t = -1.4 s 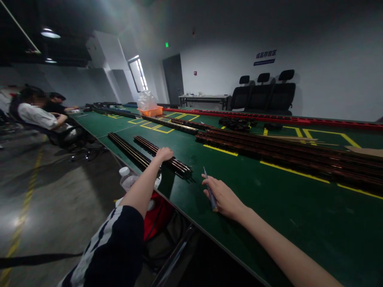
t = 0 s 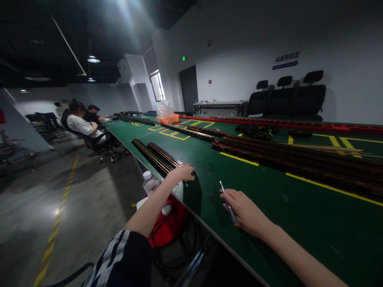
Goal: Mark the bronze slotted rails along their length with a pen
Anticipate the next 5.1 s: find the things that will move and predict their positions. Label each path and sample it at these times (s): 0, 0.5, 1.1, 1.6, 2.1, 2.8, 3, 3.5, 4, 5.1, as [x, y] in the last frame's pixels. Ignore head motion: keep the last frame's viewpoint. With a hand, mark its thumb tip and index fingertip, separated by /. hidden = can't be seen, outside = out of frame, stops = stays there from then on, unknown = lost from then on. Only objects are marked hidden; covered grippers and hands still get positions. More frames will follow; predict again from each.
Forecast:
grey marker pen: [229, 206] [229, 206] [229, 207] [305, 203] outside outside outside [363, 219] [340, 218] [365, 221]
short black and bronze slotted rail: [166, 158] [160, 154] [196, 166] stops
long black and bronze slotted rail: [305, 171] [305, 171] [305, 171] [305, 171] [305, 171] outside outside outside hidden hidden
left hand: [193, 178]/[194, 173] [184, 169]/[185, 168] [190, 169]/[190, 168] [265, 180]/[268, 175] [296, 177]/[295, 166] [293, 172]/[286, 165] [293, 179]/[286, 171] [307, 199]/[296, 190] [316, 204]/[307, 197] [291, 190]/[282, 182]
right hand: [225, 205]/[219, 203] [226, 206]/[219, 203] [225, 207]/[219, 202] [296, 193]/[292, 192] [370, 201]/[374, 201] [366, 194]/[381, 197] outside [344, 206]/[353, 210] [341, 219]/[335, 209] [363, 220]/[359, 211]

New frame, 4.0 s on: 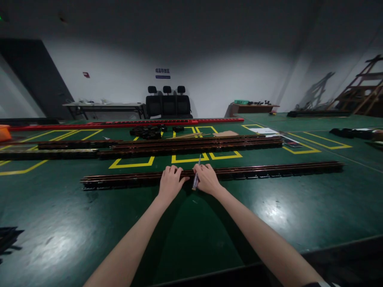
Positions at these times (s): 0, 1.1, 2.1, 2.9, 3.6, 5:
grey marker pen: [196, 177] [202, 173] [191, 179] [190, 179] [194, 181] [170, 166]
long black and bronze slotted rail: [215, 174] [225, 174] [221, 178] [227, 177] [214, 179] [209, 177]
left hand: [186, 176]/[183, 173] [173, 174]/[169, 170] [176, 182]/[178, 174] [168, 183]/[162, 175] [178, 179]/[171, 174] [147, 171]/[153, 172]
right hand: [197, 178]/[194, 173] [202, 173]/[199, 169] [182, 178]/[189, 175] [185, 178]/[188, 176] [196, 178]/[192, 178] [154, 171]/[156, 178]

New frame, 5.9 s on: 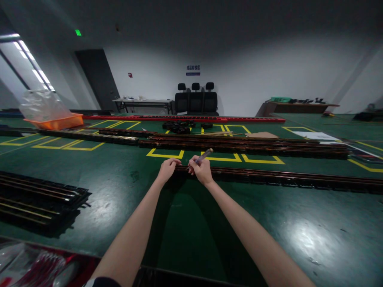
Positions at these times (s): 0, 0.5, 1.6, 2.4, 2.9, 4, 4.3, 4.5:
grey marker pen: [203, 156] [203, 155] [201, 164] [193, 166] [193, 167] [196, 165] stops
long black and bronze slotted rail: [276, 178] [275, 176] [270, 175] stops
right hand: [188, 160]/[189, 167] [188, 160]/[189, 167] [187, 164]/[188, 169] [182, 166]/[182, 168] [181, 167]/[179, 168] [182, 167]/[183, 168] stops

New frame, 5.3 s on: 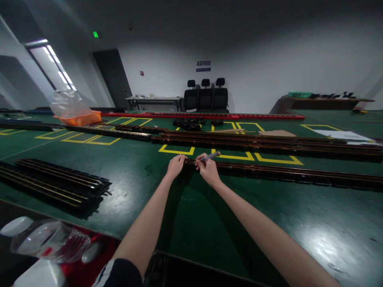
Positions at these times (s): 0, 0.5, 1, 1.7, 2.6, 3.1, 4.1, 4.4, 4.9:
grey marker pen: [209, 157] [210, 158] [213, 158] [215, 157] [216, 157] [216, 156] [216, 153] stops
left hand: [183, 156]/[188, 161] [184, 156]/[188, 161] [184, 161]/[191, 158] [192, 167]/[194, 159] [189, 163]/[192, 158] stops
right hand: [196, 161]/[196, 163] [196, 161]/[197, 163] [200, 161]/[200, 162] [201, 160]/[202, 162] [202, 159]/[203, 161] stops

